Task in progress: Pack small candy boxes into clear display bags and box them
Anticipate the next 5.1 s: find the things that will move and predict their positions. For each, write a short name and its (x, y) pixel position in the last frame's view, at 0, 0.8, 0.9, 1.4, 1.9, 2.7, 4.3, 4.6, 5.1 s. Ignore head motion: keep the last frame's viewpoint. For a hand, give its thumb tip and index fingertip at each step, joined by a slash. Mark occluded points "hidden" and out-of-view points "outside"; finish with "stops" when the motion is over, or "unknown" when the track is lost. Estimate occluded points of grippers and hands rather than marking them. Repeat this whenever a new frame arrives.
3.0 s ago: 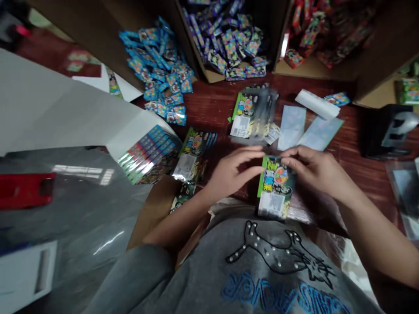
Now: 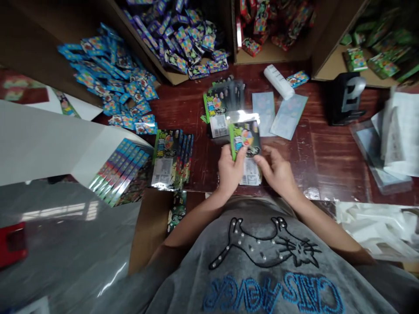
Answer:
clear display bag with green-black print: (246, 150) (254, 154) stops
purple candy box: hidden hidden hidden hidden (215, 60) (316, 146) (318, 141) stops
purple candy box: hidden hidden hidden hidden hidden (349, 147) (360, 133) stops
red candy box: hidden hidden hidden hidden hidden hidden hidden (357, 142) (332, 154)
green candy box: hidden hidden hidden hidden hidden (377, 47) (353, 151) (359, 167) (331, 168)
left hand: (247, 147)/(241, 147) (164, 109)/(156, 110) (165, 113)/(157, 110) (149, 109)/(160, 101) unknown
right hand: (256, 157)/(257, 153) (250, 108)/(250, 95) (245, 103)/(244, 90) (217, 78)/(211, 54) (223, 62)/(213, 52) (313, 159)/(314, 123) (363, 162)/(356, 126) (351, 174)/(366, 147) (332, 179)/(339, 150)

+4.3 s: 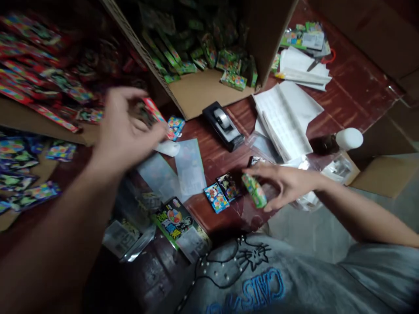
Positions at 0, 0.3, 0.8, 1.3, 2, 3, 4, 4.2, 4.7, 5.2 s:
clear display bag with green-black print: (182, 230) (182, 230) (182, 230) (186, 230) (182, 255) (187, 242) (198, 235) (203, 232) (201, 231) (205, 227)
blue candy box: (216, 197) (216, 197) (216, 197) (216, 197) (209, 201) (217, 216) hidden hidden hidden hidden
purple candy box: (229, 187) (229, 187) (229, 187) (229, 187) hidden hidden (227, 213) (225, 215) hidden hidden
red candy box: hidden (252, 180) (247, 188) (243, 196) hidden hidden (240, 208) (238, 210) (235, 213) (228, 211)
green candy box: (254, 189) (272, 180) (258, 185) (256, 190) (250, 183) (250, 183) hidden hidden hidden (256, 196)
right hand: (263, 204)/(242, 168) (269, 195)/(264, 166) (264, 199)/(252, 173) (253, 219)/(241, 177) (214, 218)/(204, 189) (224, 235)/(213, 205) (234, 226)/(211, 209) (236, 231)/(211, 205) (245, 222)/(221, 205) (262, 214)/(242, 181)

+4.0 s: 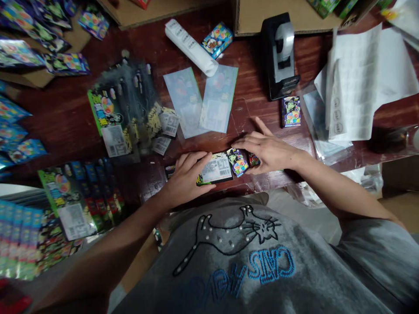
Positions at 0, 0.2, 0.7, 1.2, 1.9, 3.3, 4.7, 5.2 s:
clear display bag with green-black print: (202, 170) (207, 169) (205, 167) (209, 164) (219, 156) (211, 171) (208, 162) (208, 162)
red candy box: (253, 160) (251, 161) (246, 163) (238, 162) hidden hidden hidden hidden
green candy box: hidden hidden hidden (276, 156) (241, 139) hidden hidden hidden
curled white sticker sheet: (191, 48) (191, 48) (191, 48) (191, 48) (191, 48) (191, 48) (187, 58) (189, 65)
left hand: (213, 182)/(214, 154) (218, 180)/(216, 151) (216, 181)/(219, 151) (221, 178)/(225, 148) (231, 168)/(217, 131) (189, 141)/(191, 142) (169, 28)/(170, 35) (176, 44)/(158, 25)
right hand: (240, 175)/(225, 149) (241, 178)/(227, 143) (253, 175)/(237, 149) (273, 176)/(269, 135) (244, 168)/(245, 135) (199, 139)/(207, 139) (167, 3)/(186, 27) outside/(180, 21)

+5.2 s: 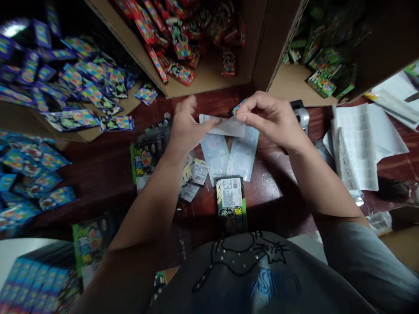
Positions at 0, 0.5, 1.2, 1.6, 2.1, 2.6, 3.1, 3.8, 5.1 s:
clear display bag with green-black print: (231, 205) (231, 205) (238, 216) (236, 219) (242, 180) (251, 222) (256, 229) (265, 236) (75, 279)
clear display bag with green-black print: (143, 166) (143, 166) (143, 166) (143, 166) (143, 166) (143, 166) (143, 166) (143, 166) (155, 163)
left hand: (221, 122)/(208, 109) (229, 185)/(227, 180) (236, 204)/(233, 200) (242, 210)/(230, 201) (227, 204)/(214, 178) (245, 214)/(243, 200) (253, 210)/(252, 206) (262, 218)/(261, 214) (100, 290)/(96, 275)
right hand: (237, 120)/(237, 122) (249, 189)/(243, 170) (240, 202)/(228, 179) (242, 204)/(232, 178) (291, 196)/(327, 169) (265, 208)/(277, 176) (272, 217)/(283, 177) (291, 224)/(287, 203) (111, 224)/(106, 191)

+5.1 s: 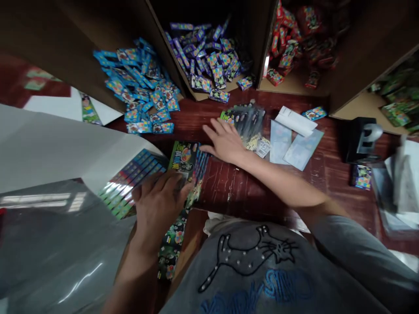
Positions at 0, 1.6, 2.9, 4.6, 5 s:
clear display bag with green-black print: (230, 129) (273, 178) (279, 191) stops
purple candy box: (361, 176) (361, 176) (371, 191) (322, 192) (322, 192)
blue candy box: (315, 113) (315, 113) (329, 123) (319, 182) (320, 183)
red candy box: hidden hidden (354, 79) (333, 89) (361, 199)
green candy box: hidden hidden outside (398, 116) (373, 211)
left hand: (190, 185)/(185, 177) (293, 185)/(285, 177) (335, 130)/(328, 127) (328, 99)/(332, 76) (349, 205)/(368, 193)
right hand: (201, 151)/(205, 130) (306, 184)/(298, 179) (370, 206)/(387, 182) (388, 126)/(394, 109) (360, 211)/(371, 202)

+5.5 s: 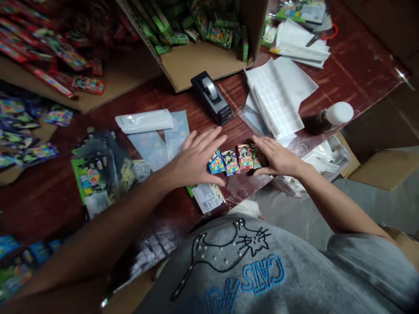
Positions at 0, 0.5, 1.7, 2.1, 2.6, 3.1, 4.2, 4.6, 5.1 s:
clear display bag with green-black print: (203, 189) (197, 188) (192, 192) (199, 191) (199, 190) (200, 191) (196, 184) (206, 178) (205, 192)
purple candy box: (230, 162) hidden (224, 177) (223, 178) hidden hidden hidden hidden hidden
blue candy box: (215, 162) (213, 159) (213, 179) hidden hidden hidden hidden hidden hidden
red candy box: (245, 156) hidden hidden (229, 174) (222, 175) (221, 177) hidden hidden hidden
green candy box: (258, 156) (250, 152) (250, 152) (244, 161) (236, 171) (231, 174) (221, 159) (200, 150) hidden
left hand: (223, 182)/(225, 138) (202, 202)/(223, 190) (206, 200)/(194, 176) (211, 201)/(203, 174) (212, 199)/(203, 173) (212, 197)/(201, 173) (208, 189)/(197, 163) (202, 172)/(178, 151) (181, 176)/(182, 171)
right hand: (254, 178)/(250, 136) (216, 180)/(205, 157) (225, 199)/(201, 166) (227, 190)/(208, 169) (233, 187)/(215, 165) (227, 190)/(208, 169) (229, 171)/(209, 150) (211, 171)/(199, 140) (204, 172)/(203, 158)

